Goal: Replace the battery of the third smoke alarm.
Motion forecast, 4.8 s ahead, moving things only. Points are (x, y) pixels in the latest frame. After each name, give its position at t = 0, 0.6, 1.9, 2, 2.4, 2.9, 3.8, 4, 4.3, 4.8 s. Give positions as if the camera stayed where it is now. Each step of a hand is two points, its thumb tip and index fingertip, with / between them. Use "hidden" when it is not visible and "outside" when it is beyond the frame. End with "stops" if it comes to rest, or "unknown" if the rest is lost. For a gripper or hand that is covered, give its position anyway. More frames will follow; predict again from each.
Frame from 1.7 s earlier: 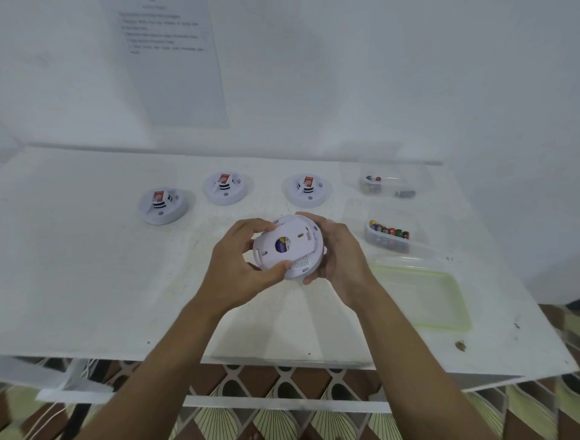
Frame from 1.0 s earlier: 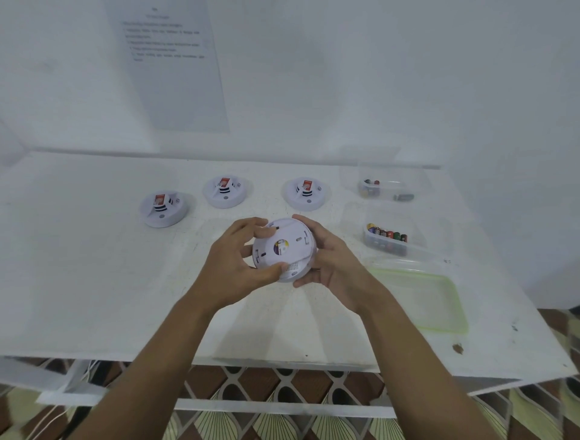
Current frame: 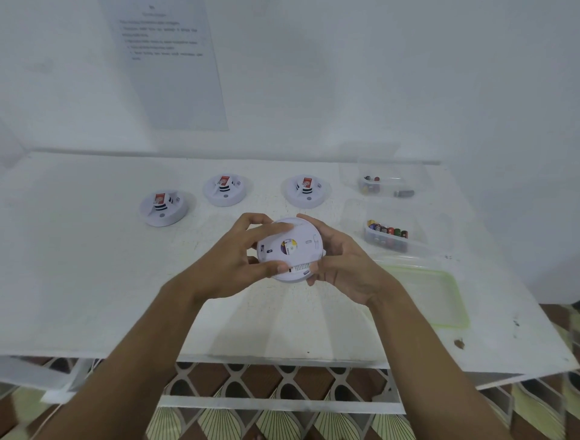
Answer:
white round smoke alarm: (290, 249) (293, 248) (269, 241) (269, 240) (269, 242) (263, 243) (218, 243) (213, 241) (215, 240) (236, 226)
left hand: (284, 264)/(290, 225) (287, 283)/(276, 235) (276, 259)/(260, 219) (276, 259)/(259, 220) (276, 260)/(257, 221) (272, 260)/(255, 222) (209, 258)/(199, 218) (204, 255)/(192, 215) (208, 254)/(196, 217) (232, 238)/(222, 199)
right hand: (306, 269)/(291, 221) (312, 256)/(296, 219) (289, 244)/(290, 224) (290, 246)/(289, 224) (288, 246)/(289, 225) (282, 247)/(284, 226) (231, 246)/(233, 227) (224, 244)/(227, 224) (227, 240)/(228, 220) (252, 225)/(251, 207)

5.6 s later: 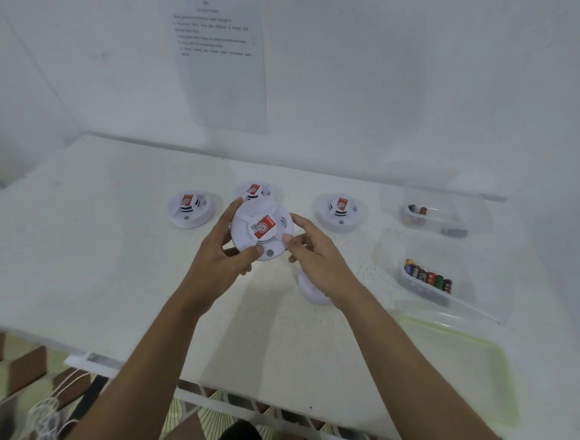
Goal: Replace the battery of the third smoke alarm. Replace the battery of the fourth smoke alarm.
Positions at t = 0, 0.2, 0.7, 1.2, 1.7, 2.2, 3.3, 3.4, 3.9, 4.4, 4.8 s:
white round smoke alarm: (262, 229) (259, 228) (245, 232) (237, 244) (235, 257) stops
white round smoke alarm: (256, 192) (256, 192) (256, 192) (256, 192) (256, 192) (253, 198) (234, 204) (235, 213) (279, 252) (307, 279) (314, 302)
white alarm mounting plate: hidden hidden hidden hidden hidden hidden hidden hidden (293, 247) (313, 269) (318, 288)
left hand: (260, 245)/(246, 199) (257, 244)/(241, 199) (247, 245)/(232, 203) (231, 252)/(222, 220) (222, 262)/(222, 238) (160, 235)/(154, 224) (156, 225)/(167, 212) (176, 222)/(183, 208) (245, 247)/(251, 234) (285, 295)/(296, 250) (295, 331)/(313, 278)
right hand: (284, 233)/(284, 213) (282, 234)/(282, 213) (261, 238)/(266, 218) (252, 245)/(251, 246) (257, 251)/(258, 247) (232, 209)/(249, 186) (196, 207)/(227, 173) (196, 219)/(230, 186) (254, 282)/(281, 223) (306, 326)/(300, 256) (314, 347)/(305, 278)

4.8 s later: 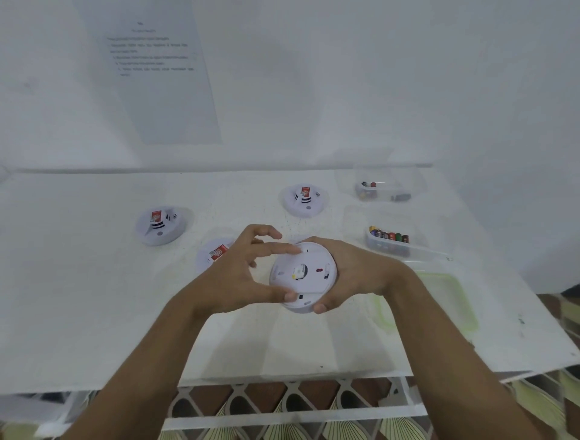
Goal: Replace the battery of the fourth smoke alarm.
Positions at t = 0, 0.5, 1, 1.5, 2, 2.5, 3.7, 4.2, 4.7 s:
white round smoke alarm: (304, 277) (298, 276) (315, 256) (313, 259) (306, 274) (307, 273) (305, 247) (417, 230) (477, 216)
white alarm mounting plate: (301, 272) (294, 271) (254, 293) (260, 306) (245, 309) (230, 312) stops
blue and yellow battery: hidden hidden (323, 257) (319, 259) (303, 281) (298, 277) (293, 248) (382, 222) (414, 244)
red battery: hidden hidden (328, 263) (323, 264) (299, 289) (289, 283) (288, 258) (399, 229) (460, 215)
left hand: (296, 297)/(301, 250) (295, 296)/(287, 255) (255, 316)/(248, 283) (273, 298)/(275, 275) (274, 273)/(288, 272) (277, 264)/(276, 256) (292, 233)/(281, 235) (374, 213)/(373, 209) (421, 234)/(415, 234)
right hand: (314, 309)/(292, 256) (308, 310)/(289, 249) (311, 292)/(318, 236) (297, 281)/(311, 243) (317, 270)/(326, 256) (312, 274)/(319, 247) (316, 225)/(315, 215) (435, 213)/(435, 205) (495, 203)/(495, 195)

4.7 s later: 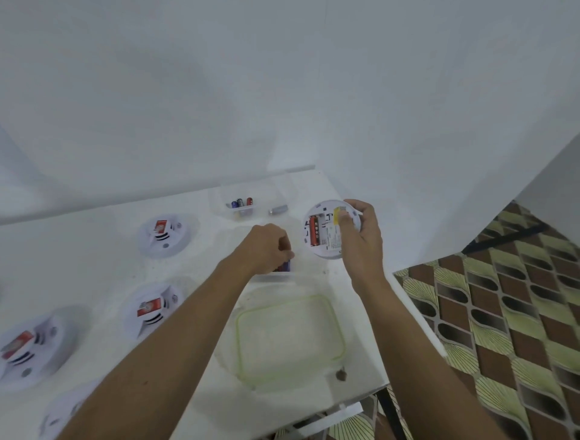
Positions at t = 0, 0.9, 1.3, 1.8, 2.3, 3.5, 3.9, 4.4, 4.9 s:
white round smoke alarm: (331, 229) (327, 216) (319, 213) (328, 215) (337, 219) (326, 208) (329, 202) (322, 195) (321, 191)
blue and yellow battery: (285, 265) (303, 263) stops
red battery: (314, 230) (313, 211) (308, 211) (318, 223) (320, 218) (295, 260) stops
black battery: (278, 210) (278, 210) (278, 210) (278, 210) (278, 210) (278, 210) (278, 210) (282, 179) (305, 182)
left hand: (292, 252)/(287, 252) (313, 231)/(318, 232) (308, 225)/(309, 235) (313, 239)/(318, 227) (313, 217)/(317, 211) (273, 188)/(275, 189) (277, 201)/(278, 199) (280, 175)/(282, 170) (311, 188)/(310, 179)
right hand: (345, 211)/(344, 203) (335, 197)/(333, 189) (321, 193)/(319, 187) (335, 195)/(331, 188) (346, 199)/(344, 194) (336, 191)/(336, 185) (340, 185)/(339, 179) (334, 179)/(332, 173) (331, 173)/(331, 168)

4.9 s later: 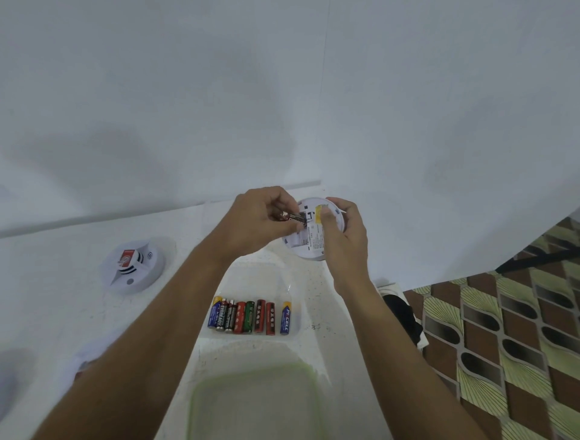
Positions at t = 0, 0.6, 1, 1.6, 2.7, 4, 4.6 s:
white round smoke alarm: (313, 229) (316, 228) (317, 229) (320, 229) (262, 246) outside (27, 425)
black battery: (292, 216) (305, 227) (309, 234) (312, 229) (240, 260) outside outside
red battery: (236, 229) (236, 229) (236, 229) (238, 229) (233, 245) outside outside
left hand: (298, 226)/(298, 214) (301, 219)/(303, 207) (306, 231)/(309, 217) (240, 214)/(237, 214) (229, 246)/(232, 238) outside outside
right hand: (326, 207)/(327, 200) (331, 206)/(331, 200) (329, 208)/(330, 202) (335, 209)/(334, 203) (277, 222)/(277, 218) outside (38, 385)/(31, 381)

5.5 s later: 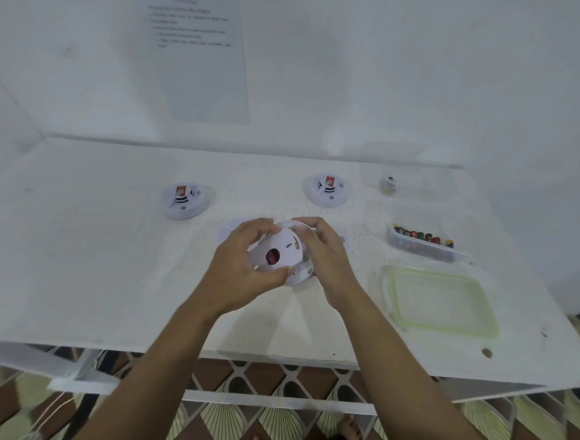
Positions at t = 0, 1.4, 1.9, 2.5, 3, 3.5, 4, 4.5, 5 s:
white round smoke alarm: (293, 252) (273, 239) (274, 239) (271, 240) (268, 245) (269, 241) (269, 248) (278, 242) (258, 242)
white alarm mounting plate: (274, 255) (265, 233) (268, 235) (266, 236) (263, 240) (265, 239) (267, 247) (277, 237) hidden
left hand: (289, 270)/(280, 230) (286, 250)/(271, 209) (281, 251)/(273, 213) (274, 254)/(262, 216) (273, 262)/(263, 219) (270, 262)/(264, 217) (266, 273)/(268, 223) (272, 283)/(269, 233) (237, 234)/(245, 222)
right hand: (300, 224)/(290, 224) (287, 258)/(279, 214) (287, 255)/(282, 212) (286, 256)/(281, 214) (281, 261)/(276, 215) (284, 261)/(277, 210) (285, 268)/(276, 217) (295, 254)/(282, 217) (280, 237)/(274, 221)

